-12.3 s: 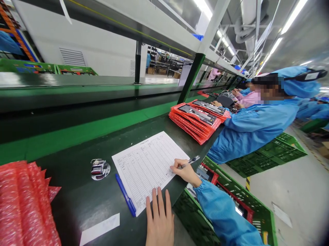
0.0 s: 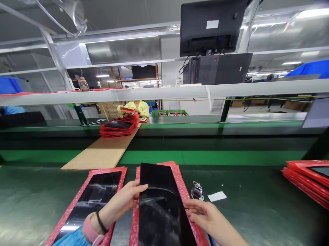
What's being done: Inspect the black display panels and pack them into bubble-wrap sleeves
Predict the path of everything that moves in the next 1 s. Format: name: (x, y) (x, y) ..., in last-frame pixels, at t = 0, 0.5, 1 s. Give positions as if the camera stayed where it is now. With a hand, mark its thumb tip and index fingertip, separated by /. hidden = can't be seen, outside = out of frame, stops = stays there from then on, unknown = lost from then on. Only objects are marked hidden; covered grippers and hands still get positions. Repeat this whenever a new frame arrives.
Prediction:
black display panel: (162, 205) (165, 186) (156, 156)
left hand: (150, 186)/(148, 187) (148, 164)/(146, 166) (135, 149)/(133, 145)

